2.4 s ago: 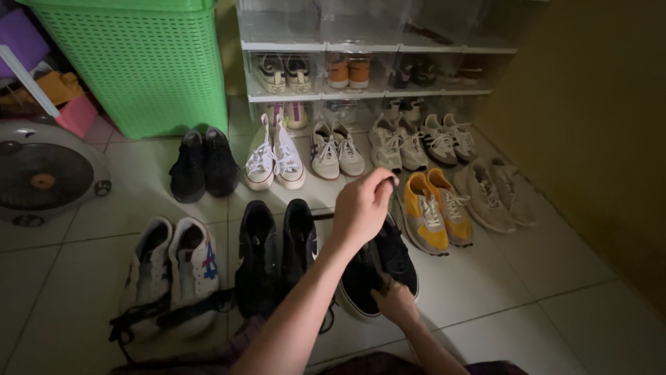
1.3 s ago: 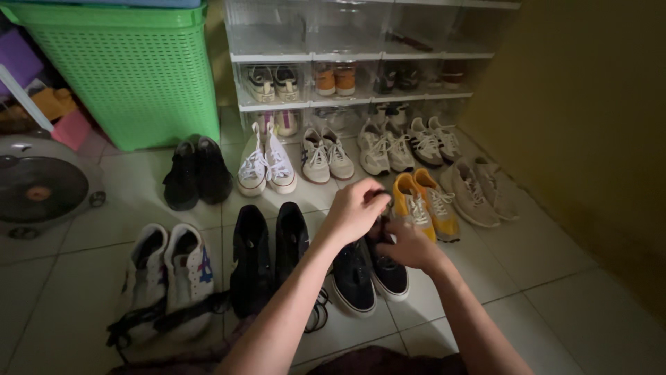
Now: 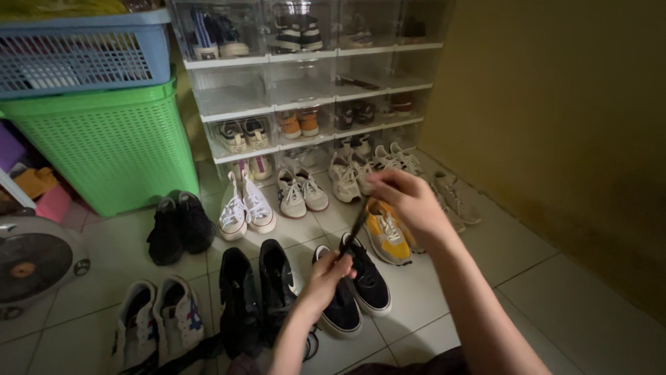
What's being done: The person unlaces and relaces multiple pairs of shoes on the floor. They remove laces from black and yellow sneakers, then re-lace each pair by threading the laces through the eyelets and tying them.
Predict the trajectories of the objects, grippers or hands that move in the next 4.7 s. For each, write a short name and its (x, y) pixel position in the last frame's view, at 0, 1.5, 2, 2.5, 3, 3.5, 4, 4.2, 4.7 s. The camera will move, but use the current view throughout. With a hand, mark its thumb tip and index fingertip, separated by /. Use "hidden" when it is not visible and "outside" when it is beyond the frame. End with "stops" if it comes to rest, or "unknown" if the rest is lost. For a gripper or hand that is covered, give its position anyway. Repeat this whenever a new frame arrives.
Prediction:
black sneaker with white sole: (367, 277) (367, 277) (378, 269) (364, 312) (374, 268) (374, 293) stops
black shoelace: (356, 229) (339, 292) (327, 302) stops
black shoelace: (365, 274) (365, 274) (381, 273) (368, 314) (374, 257) (383, 260) (385, 260) (378, 259) (393, 266)
left hand: (347, 258)/(350, 263) (324, 256)/(321, 249) (398, 209)/(397, 198) (401, 200)/(400, 186) (379, 282)/(364, 255) (378, 276)/(371, 270) (382, 272)/(388, 249) (376, 267)/(378, 248) (298, 224)/(300, 226)
right hand: (378, 186)/(371, 181) (347, 307)/(345, 295) (393, 284)/(390, 277) (366, 321)/(370, 321) (379, 253)/(378, 255) (397, 252)/(394, 259) (377, 277)/(380, 266) (381, 274)/(382, 269) (435, 233)/(426, 239)

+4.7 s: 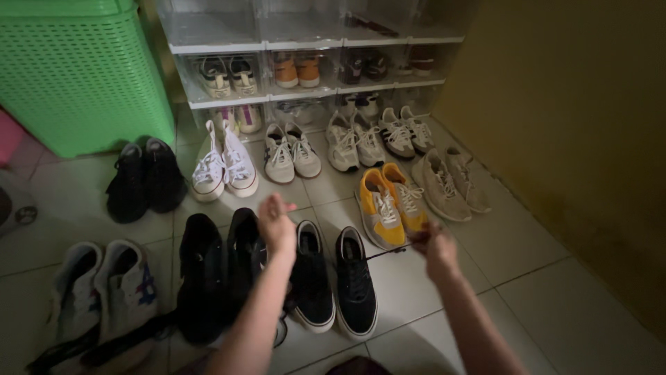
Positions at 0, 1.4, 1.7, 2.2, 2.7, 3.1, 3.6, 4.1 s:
black shoelace: (381, 253) (347, 250) (355, 246) (349, 224) (352, 228) (371, 240) (372, 264) (370, 258)
left hand: (275, 197)/(279, 199) (350, 265)/(347, 257) (353, 265)/(354, 256) (356, 268)/(357, 265) (364, 258)/(361, 254) (354, 251)/(359, 245) (357, 207)/(354, 208) (349, 285)/(349, 278)
right hand: (435, 221)/(423, 226) (352, 254)/(355, 247) (355, 245)/(359, 243) (367, 214)/(355, 214) (349, 305)/(365, 274) (342, 306)/(364, 274) (347, 297)/(357, 276) (363, 292)/(364, 282)

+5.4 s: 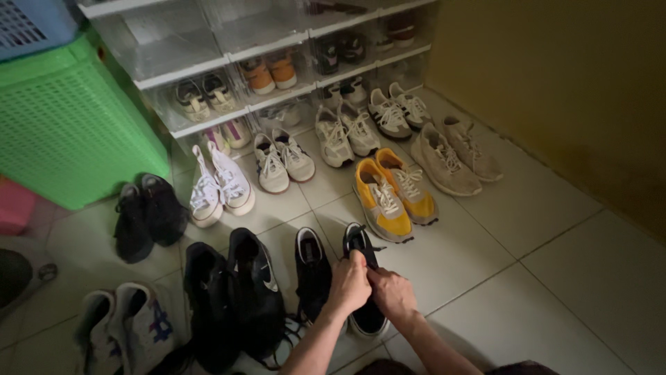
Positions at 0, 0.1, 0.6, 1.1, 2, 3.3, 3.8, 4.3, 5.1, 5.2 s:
black shoelace: (364, 255) (364, 255) (361, 260) (370, 266) (362, 263) (369, 266) (360, 266) (350, 236) (369, 238) (375, 225)
left hand: (365, 269)/(363, 263) (367, 264)/(362, 260) (341, 241)/(338, 249) (349, 283)/(342, 252) (379, 305)/(350, 276) (365, 284)/(364, 278) (371, 283)/(370, 278) (348, 193)/(335, 193) (363, 290)/(363, 289) (362, 293)/(362, 292)
right hand: (375, 283)/(369, 276) (376, 283)/(368, 274) (370, 279)/(365, 265) (371, 281)/(365, 271) (371, 257)/(364, 245) (380, 281)/(374, 272) (378, 285)/(380, 275) (372, 286)/(373, 278) (382, 217)/(377, 219) (387, 205)/(384, 199)

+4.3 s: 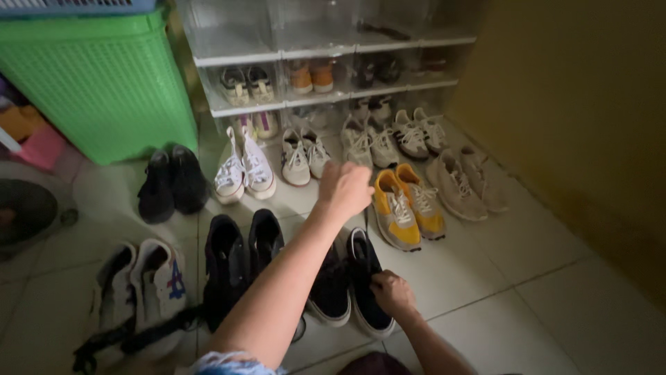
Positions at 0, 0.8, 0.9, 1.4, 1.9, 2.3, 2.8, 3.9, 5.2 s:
black sneaker with white sole: (368, 281) (368, 279) (369, 280) (367, 283) (366, 293) (365, 295) (367, 281) stops
black shoelace: (366, 231) (376, 242) (383, 231) (377, 256) (376, 260) (381, 258) (382, 256) (393, 283) (378, 285)
left hand: (371, 193)/(359, 191) (365, 287)/(365, 286) (364, 289)/(364, 288) (361, 289)/(363, 284) (364, 294)/(366, 280) (365, 293)/(369, 290) (358, 288)/(363, 288) (357, 293)/(364, 281) (365, 281)/(366, 280)
right hand: (372, 286)/(373, 280) (391, 224)/(386, 225) (397, 214)/(395, 209) (376, 294)/(374, 289) (374, 297)/(369, 292) (372, 299)/(369, 294) (379, 288)/(376, 283) (404, 272)/(402, 269) (374, 310)/(384, 279)

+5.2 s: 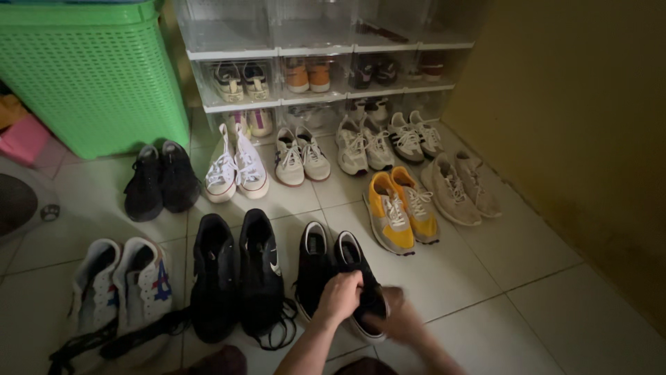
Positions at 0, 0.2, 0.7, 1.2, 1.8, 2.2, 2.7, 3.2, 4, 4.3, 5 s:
black shoelace: (373, 290) (386, 292) (386, 292) (388, 292) (389, 290) (386, 293) (382, 275) (393, 290) (390, 305) (378, 296) (391, 311)
left hand: (359, 285)/(360, 284) (362, 287)/(363, 285) (358, 278)/(360, 275) (347, 277)/(353, 274) (352, 297)/(356, 272) (348, 298)/(340, 293) (360, 224)/(366, 225) (351, 286)/(354, 280) (350, 285)/(352, 280) (349, 293)/(357, 284) (348, 296)/(354, 290)
right hand: (368, 314)/(378, 283) (359, 327)/(372, 293) (360, 325)/(376, 291) (354, 297)/(355, 290) (371, 307)/(371, 303) (365, 306)/(369, 303) (370, 313)/(374, 313) (371, 326)/(373, 325) (406, 340)/(410, 346) (369, 310)/(378, 296) (404, 309)/(412, 315)

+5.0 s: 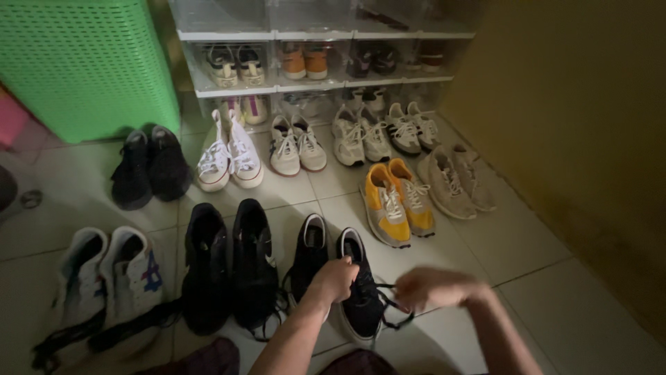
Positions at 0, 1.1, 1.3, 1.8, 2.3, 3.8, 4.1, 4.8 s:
black shoelace: (389, 302) (395, 224) (407, 201) (422, 209) (411, 228) (442, 144) (453, 141) (441, 205)
left hand: (345, 286)/(351, 280) (411, 164)/(408, 181) (429, 118)/(429, 138) (439, 161)/(438, 166) (427, 176)/(424, 188) outside/(533, 20) outside/(549, 6) (278, 172)/(290, 177)
right hand: (402, 301)/(410, 307) (363, 319)/(371, 306) (365, 316)/(373, 296) (363, 293)/(371, 279) (375, 272)/(375, 270) (413, 250)/(396, 216) (430, 217)/(407, 168) (458, 207)/(448, 204)

